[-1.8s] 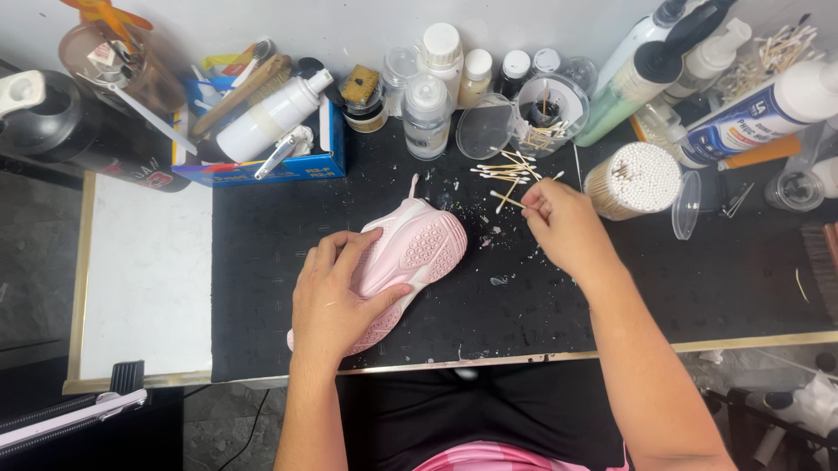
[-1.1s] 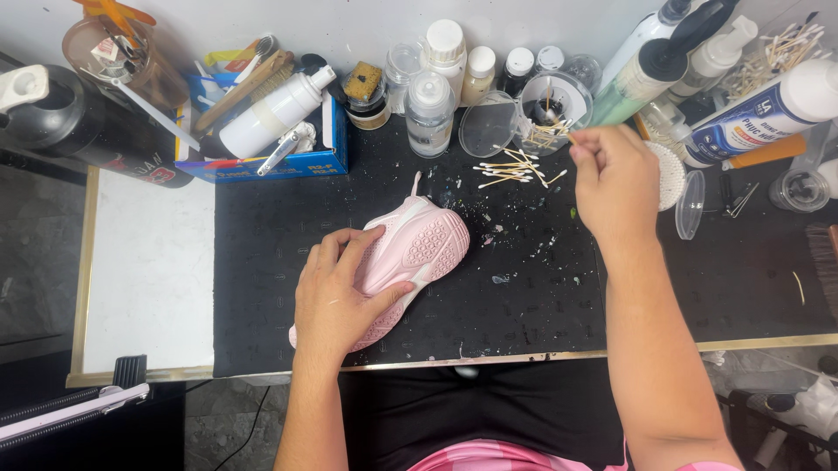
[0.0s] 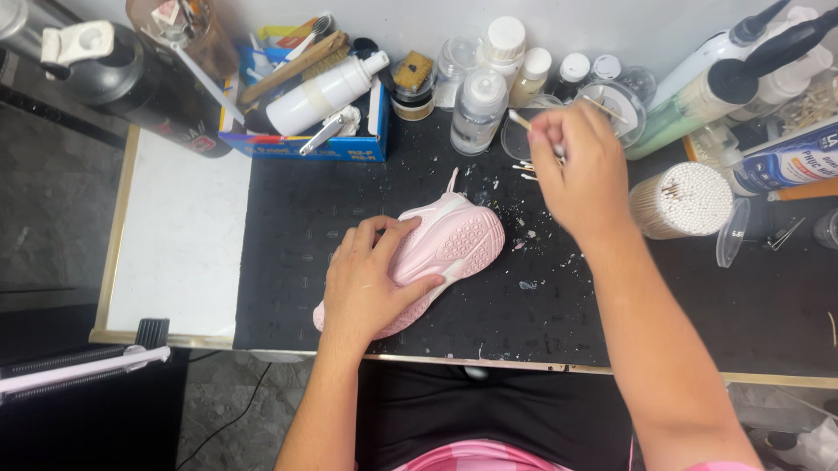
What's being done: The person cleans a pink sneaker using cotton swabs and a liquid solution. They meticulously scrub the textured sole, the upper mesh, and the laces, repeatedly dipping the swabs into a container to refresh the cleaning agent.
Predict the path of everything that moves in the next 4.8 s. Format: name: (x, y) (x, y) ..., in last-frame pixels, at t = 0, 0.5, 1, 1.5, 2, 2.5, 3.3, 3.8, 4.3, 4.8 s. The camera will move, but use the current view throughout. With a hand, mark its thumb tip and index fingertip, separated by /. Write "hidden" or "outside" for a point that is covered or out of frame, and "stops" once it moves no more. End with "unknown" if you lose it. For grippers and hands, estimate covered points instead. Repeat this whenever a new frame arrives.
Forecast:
pink sneaker: (422, 259) (419, 260) (417, 263) (431, 250) stops
wooden cotton swab: (536, 133) (513, 91) (501, 138) (469, 255) (460, 246) stops
left hand: (439, 282)/(413, 223) (440, 283)/(412, 223) (440, 282)/(409, 219) (444, 254)/(391, 209) (455, 259)/(403, 211) stops
right hand: (535, 136)/(541, 132) (507, 93)/(513, 92) (510, 145)/(509, 140) (471, 261)/(471, 252) (465, 251)/(459, 241) (461, 252)/(455, 241) (460, 255)/(452, 241) (463, 247)/(455, 237) (469, 247)/(463, 240) (466, 248)/(461, 241)

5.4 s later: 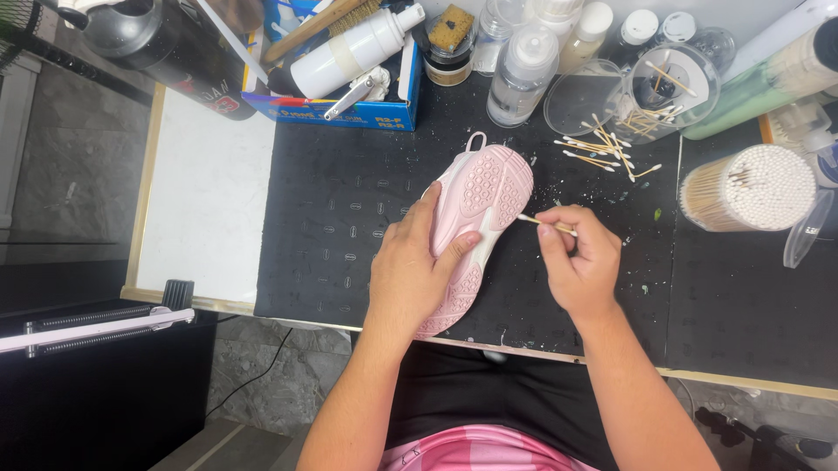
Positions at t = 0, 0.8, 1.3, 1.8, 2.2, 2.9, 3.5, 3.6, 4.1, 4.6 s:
pink sneaker: (467, 235) (462, 236) (464, 237) (428, 255) (431, 254) (435, 252) (457, 256) (457, 256) (455, 255) (461, 251)
wooden cotton swab: (547, 225) (530, 232) (538, 219) (611, 145) (578, 37) (579, 147) (565, 229) (562, 235) (564, 225) (561, 236)
left hand: (480, 235)/(431, 185) (456, 219)/(433, 183) (481, 239)/(432, 185) (461, 276)/(481, 207) (475, 282)/(499, 192) (494, 289)/(498, 185) (526, 275)/(501, 174) (526, 275)/(500, 173) (524, 276)/(504, 177) (527, 269)/(501, 171)
right hand: (541, 222)/(543, 215) (525, 235)/(527, 224) (534, 220)/(537, 209) (601, 151)/(607, 156) (572, 35)/(587, 34) (574, 156)/(584, 151) (554, 229)/(564, 221) (555, 234)/(563, 230) (556, 226)/(565, 223) (547, 229)/(564, 234)

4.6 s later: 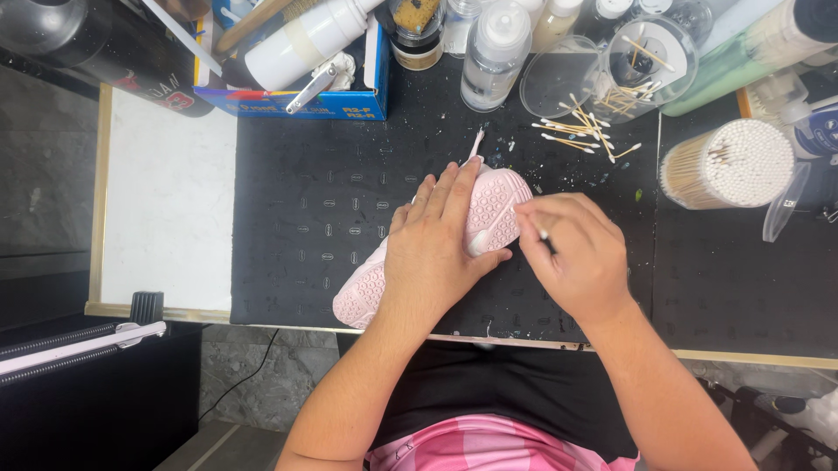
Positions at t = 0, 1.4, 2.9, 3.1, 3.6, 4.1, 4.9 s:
pink sneaker: (435, 246) (435, 250) (432, 245) (433, 243) (406, 234) (422, 216) (422, 216)
wooden cotton swab: (534, 225) (546, 214) (553, 203) (590, 203) (566, 204) (591, 200) (598, 195)
left hand: (503, 259)/(470, 160) (506, 260)/(471, 164) (505, 259)/(471, 160) (506, 257)/(470, 160) (485, 255)/(480, 158) (537, 26)/outside (551, 17)/outside
right hand: (521, 218)/(538, 223) (539, 209)/(554, 215) (534, 201)/(555, 201) (577, 201)/(599, 203) (557, 208)/(580, 189) (597, 194)/(605, 186) (598, 197)/(600, 193)

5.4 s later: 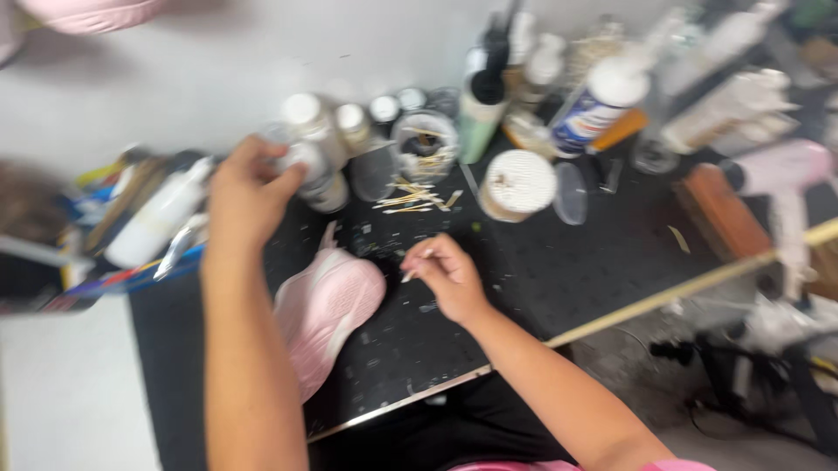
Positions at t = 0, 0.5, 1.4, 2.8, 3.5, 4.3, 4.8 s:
pink sneaker: (321, 314) (321, 314) (321, 314) (303, 339) stops
wooden cotton swab: (418, 266) (403, 271) (400, 270) (341, 288) (334, 296) (355, 290) (348, 294)
left hand: (300, 168)/(281, 156) (287, 179)/(267, 166) (283, 298)/(294, 285) (334, 365)/(311, 282) unknown
right hand: (417, 263)/(422, 262) (404, 268)/(409, 267) (400, 270)/(398, 262) (339, 289)/(336, 280) (325, 301)/(331, 295) (353, 291)/(354, 286) (339, 295)/(345, 291)

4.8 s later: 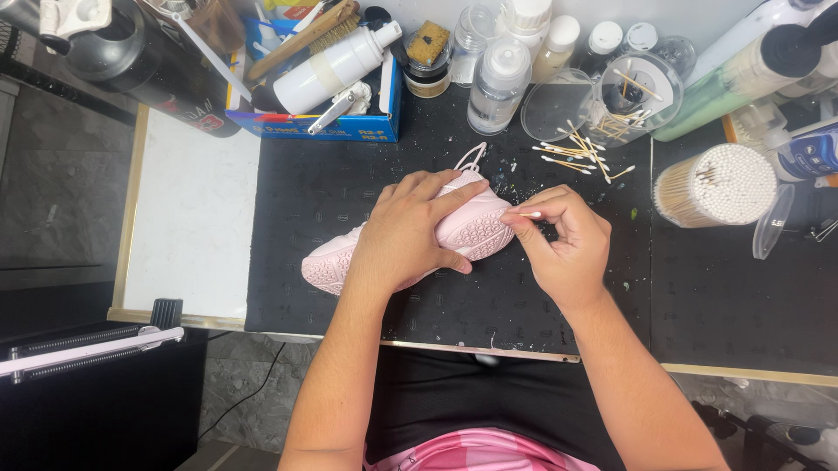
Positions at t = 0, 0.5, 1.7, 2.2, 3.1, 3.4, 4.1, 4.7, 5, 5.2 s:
wooden cotton swab: (522, 216) (531, 217) (516, 224) (521, 224) (497, 223) (500, 215) (487, 207) (531, 224) (511, 224) (516, 223)
left hand: (464, 278)/(485, 183) (464, 278)/(483, 183) (470, 275)/(480, 176) (469, 276)/(479, 178) (470, 276)/(480, 179) (469, 276)/(480, 178) (469, 276)/(478, 178) (469, 270)/(469, 170) (474, 263)/(460, 163) (475, 265)/(461, 165)
right hand: (511, 213)/(521, 211) (516, 219)/(537, 210) (507, 220)/(512, 219) (510, 222)/(519, 219) (498, 224)/(495, 218) (491, 215)/(491, 211) (482, 216)/(480, 210) (512, 222)/(526, 216) (500, 222)/(508, 215) (503, 219)/(511, 212)

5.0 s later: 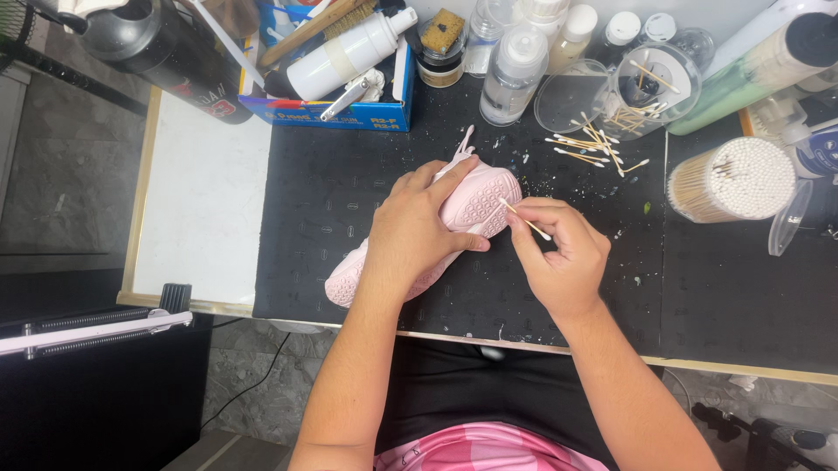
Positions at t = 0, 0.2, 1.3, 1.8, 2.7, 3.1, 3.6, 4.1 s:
wooden cotton swab: (525, 218) (530, 218) (513, 202) (512, 202) (521, 215) (513, 212) (523, 217) (526, 220)
right hand: (514, 217)/(522, 210) (517, 214)/(525, 207) (513, 215)/(515, 208) (514, 214)/(511, 193) (509, 214)/(519, 195) (510, 220)/(513, 196) (515, 216)/(524, 198) (515, 215)/(524, 203)

